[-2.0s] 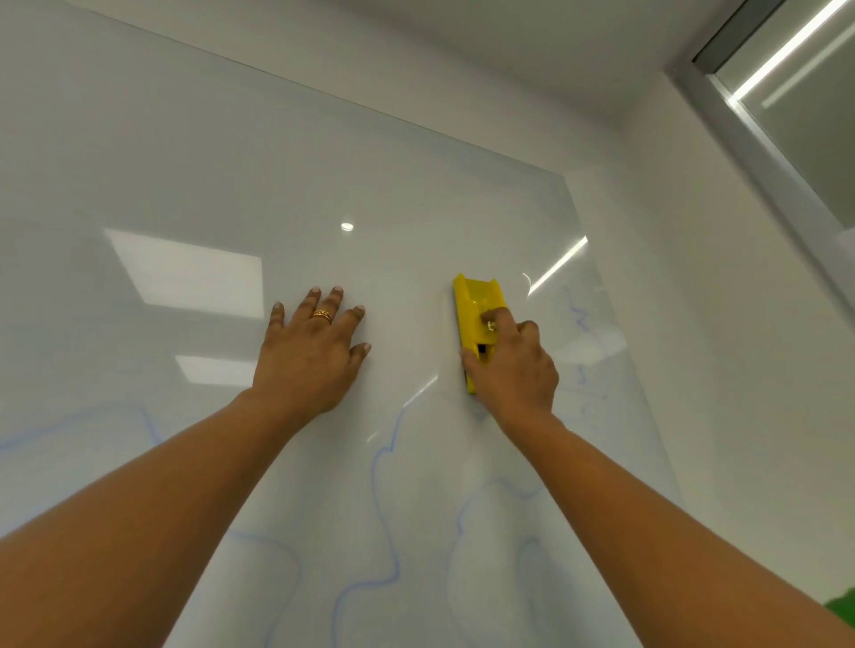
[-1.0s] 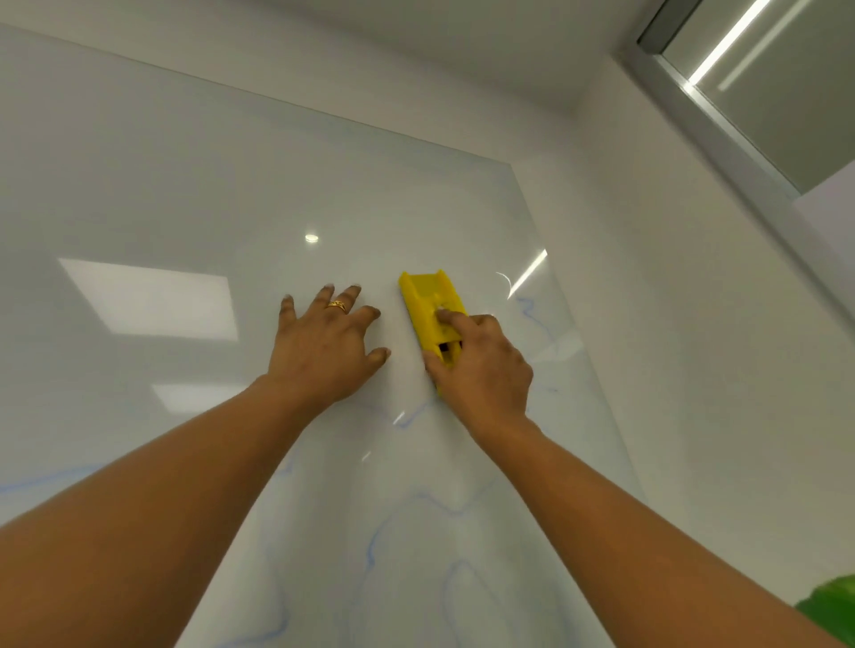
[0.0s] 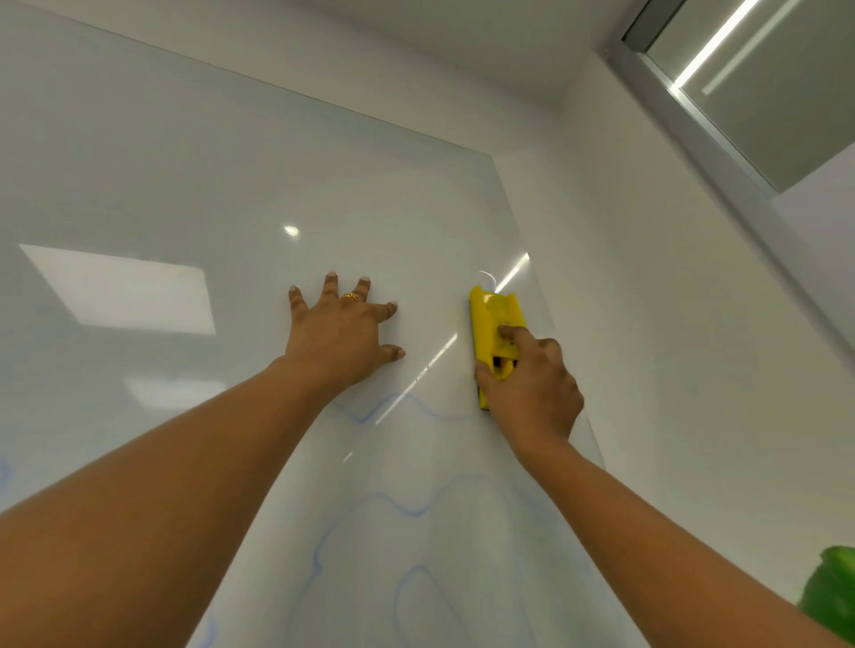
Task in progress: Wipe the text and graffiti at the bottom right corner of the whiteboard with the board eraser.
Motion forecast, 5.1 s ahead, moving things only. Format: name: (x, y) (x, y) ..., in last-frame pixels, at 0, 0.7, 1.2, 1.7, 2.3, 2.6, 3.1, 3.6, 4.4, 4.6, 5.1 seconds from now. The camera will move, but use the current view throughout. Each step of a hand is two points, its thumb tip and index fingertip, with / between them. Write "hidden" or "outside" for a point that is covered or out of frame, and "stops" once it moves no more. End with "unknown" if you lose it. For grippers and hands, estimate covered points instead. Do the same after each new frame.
yellow board eraser: (500, 345) (545, 328) (433, 275) (521, 290) (410, 264) (388, 294) (181, 282) (14, 374) outside outside outside
left hand: (403, 340)/(394, 290) (407, 342)/(397, 290) (407, 342)/(399, 290) (406, 341)/(399, 291) (387, 335)/(397, 299) (289, 314)/(315, 292) outside/(42, 275) outside outside outside outside
right hand: (484, 353)/(506, 320) (530, 330)/(550, 304) (424, 278)/(435, 243) (510, 290)/(528, 266) (393, 258)/(412, 235) (368, 289)/(389, 270) (155, 299)/(179, 266) outside/(30, 358) outside outside outside

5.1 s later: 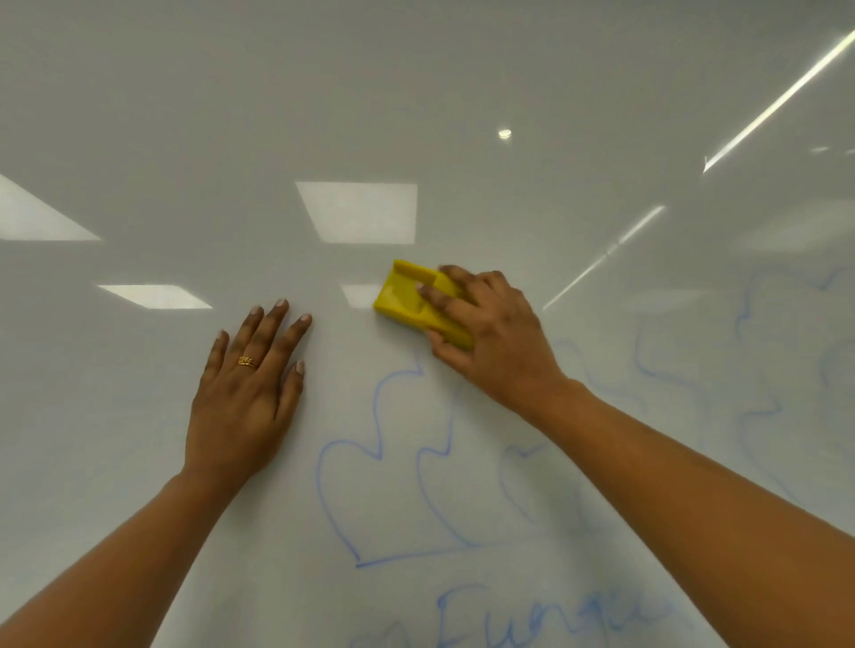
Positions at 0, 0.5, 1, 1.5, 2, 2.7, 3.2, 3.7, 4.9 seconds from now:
yellow board eraser: (436, 309) (455, 287) (359, 365) (402, 339) (355, 487) (357, 506) (441, 497) (362, 550) (423, 485)
left hand: (295, 361)/(299, 315) (284, 398)/(282, 348) (278, 415)/(279, 365) (269, 432)/(270, 378) (261, 466)/(258, 409) (258, 496)/(250, 434) (254, 510)/(245, 443) (248, 520)/(245, 463) (321, 484)/(308, 436)
right hand: (433, 332)/(424, 296) (441, 312)/(449, 274) (343, 396)/(357, 354) (383, 361)/(416, 300) (350, 513)/(347, 435) (343, 540)/(320, 463) (444, 533)/(409, 452) (356, 590)/(320, 516) (416, 526)/(420, 443)

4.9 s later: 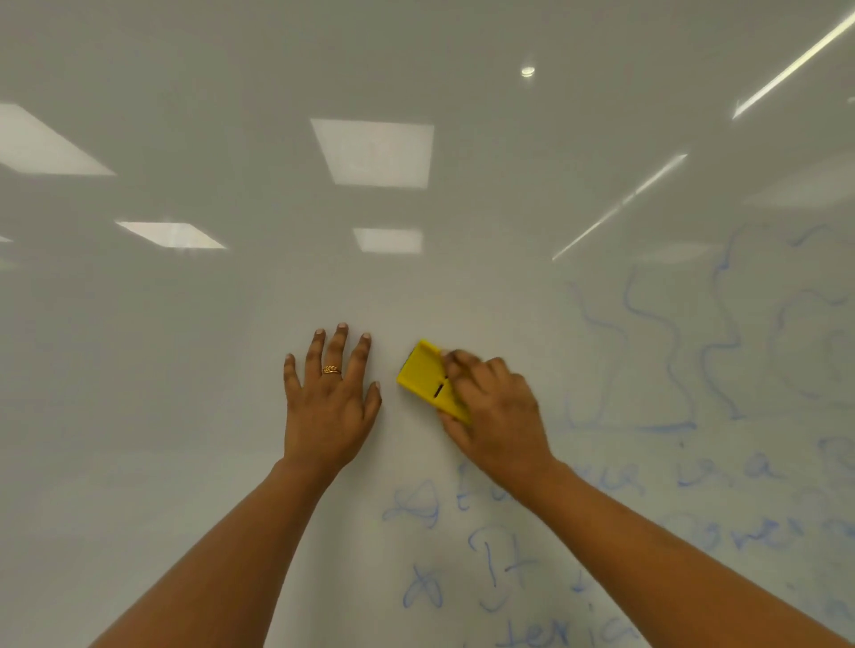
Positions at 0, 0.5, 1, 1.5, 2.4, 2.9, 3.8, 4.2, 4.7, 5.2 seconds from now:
yellow board eraser: (450, 387) (535, 318) (619, 306) (576, 280) (516, 351) (514, 373) (492, 434) (606, 390) (521, 408) (643, 383)
left hand: (373, 385)/(358, 352) (435, 341)/(423, 316) (461, 339)/(442, 306) (461, 337)/(440, 306) (418, 377)/(412, 334) (371, 396)/(385, 352) (366, 427)/(374, 380) (366, 426)/(373, 382) (401, 410)/(397, 372) (501, 402)/(498, 367)
right hand: (445, 416)/(449, 357) (524, 336)/(537, 295) (600, 312)/(631, 276) (563, 300)/(580, 257) (485, 357)/(529, 321) (490, 387)/(521, 350) (485, 450)/(465, 421) (592, 406)/(601, 367) (508, 440)/(513, 402) (628, 403)/(640, 363)

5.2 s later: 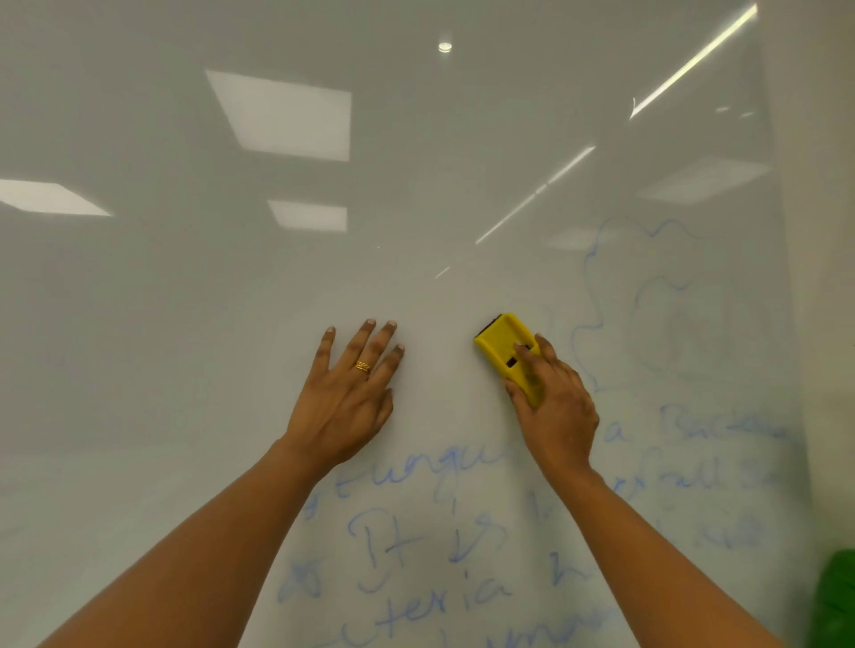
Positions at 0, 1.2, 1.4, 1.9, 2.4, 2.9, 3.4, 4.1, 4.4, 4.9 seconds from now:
yellow board eraser: (518, 362) (596, 315) (603, 329) (567, 364) (625, 341) (577, 291) (668, 291) (638, 235) (686, 280) (596, 235)
left hand: (383, 385)/(385, 350) (440, 361)/(425, 333) (442, 364)/(425, 334) (475, 368)/(451, 344) (497, 368)/(471, 344) (513, 321)/(483, 280) (538, 298)/(500, 257) (540, 293)/(502, 249) (540, 294)/(506, 248) (544, 294)/(512, 248)
right hand: (505, 381)/(516, 343) (579, 314)/(604, 288) (589, 331)/(614, 307) (552, 388)/(553, 360) (613, 352)/(631, 316) (568, 321)/(558, 289) (656, 293)/(678, 259) (622, 236)/(634, 202) (681, 267)/(700, 243) (581, 241)/(589, 196)

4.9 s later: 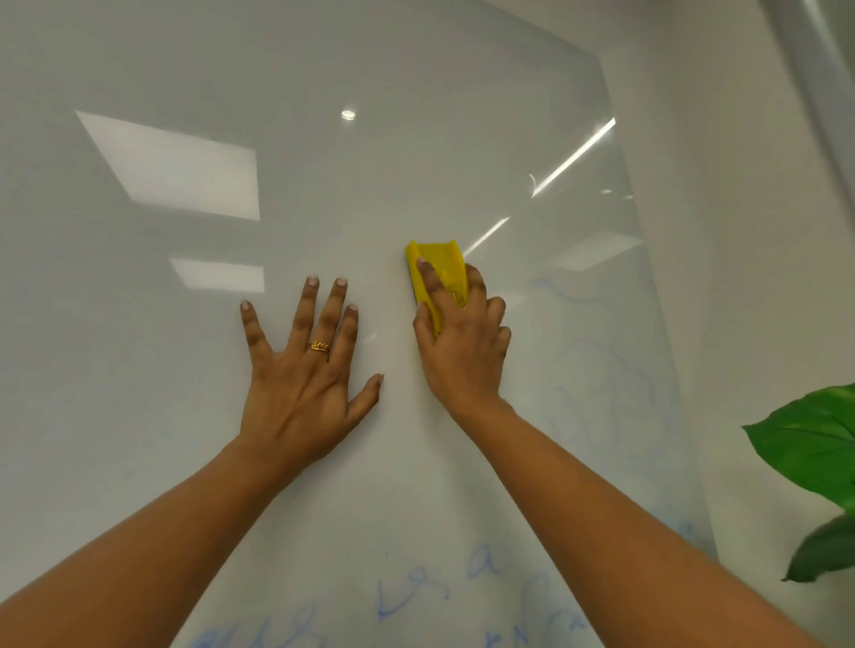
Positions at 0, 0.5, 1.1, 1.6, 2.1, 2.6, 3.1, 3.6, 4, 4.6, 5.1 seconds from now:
yellow board eraser: (442, 294) (569, 309) (529, 348) (536, 383) (546, 415) (545, 408) (608, 417) (501, 323) (615, 379) (562, 304) (652, 371)
left hand: (379, 369)/(345, 308) (431, 348)/(415, 297) (431, 346)/(416, 295) (434, 366)/(421, 312) (442, 382)/(428, 329) (442, 384)/(432, 330) (444, 384)/(431, 333) (444, 387)/(429, 341) (494, 383)/(473, 348) (505, 385)/(490, 336) (504, 385)/(490, 335)
right hand: (426, 301)/(429, 246) (557, 297)/(574, 267) (507, 346)/(527, 307) (512, 385)/(522, 346) (522, 413)/(543, 374) (520, 412)/(530, 372) (601, 404)/(622, 376) (482, 326)/(500, 282) (608, 366)/(628, 341) (549, 302)/(565, 265) (647, 351)/(666, 331)

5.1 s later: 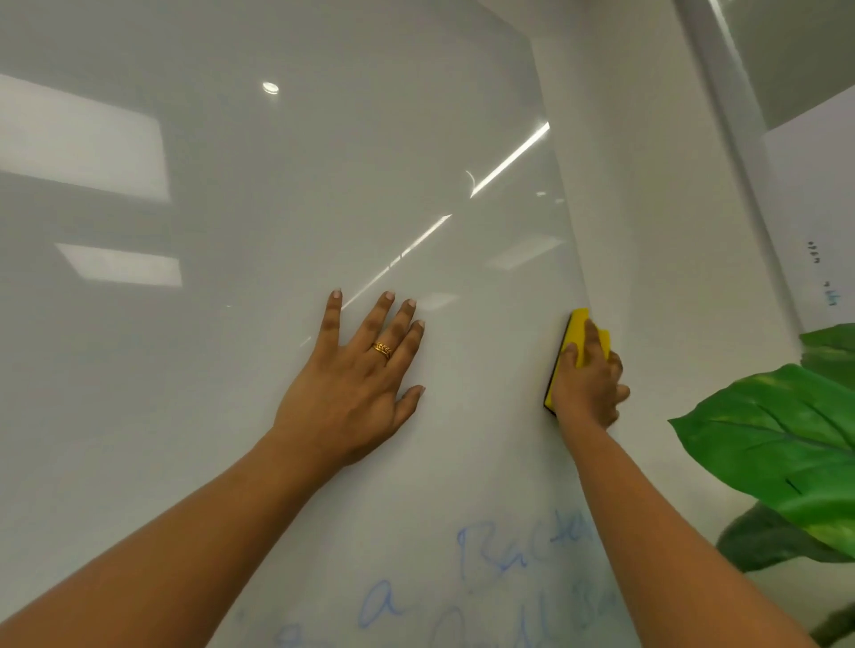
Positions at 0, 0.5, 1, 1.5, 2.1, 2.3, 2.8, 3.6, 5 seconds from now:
yellow board eraser: (578, 363) (521, 383) (559, 406) (595, 421) (546, 417) (555, 426) (390, 448) (183, 516) hidden
left hand: (415, 381)/(402, 323) (417, 381)/(404, 323) (418, 382)/(403, 324) (420, 380)/(405, 321) (415, 384)/(400, 332) (393, 405)/(389, 353) (162, 511)/(221, 449) outside unknown
right hand: (574, 342)/(593, 321) (506, 377)/(528, 344) (544, 401)/(561, 369) (592, 401)/(611, 378) (526, 407)/(552, 365) (540, 413)/(562, 376) (364, 463)/(387, 394) (171, 572)/(130, 471) unknown

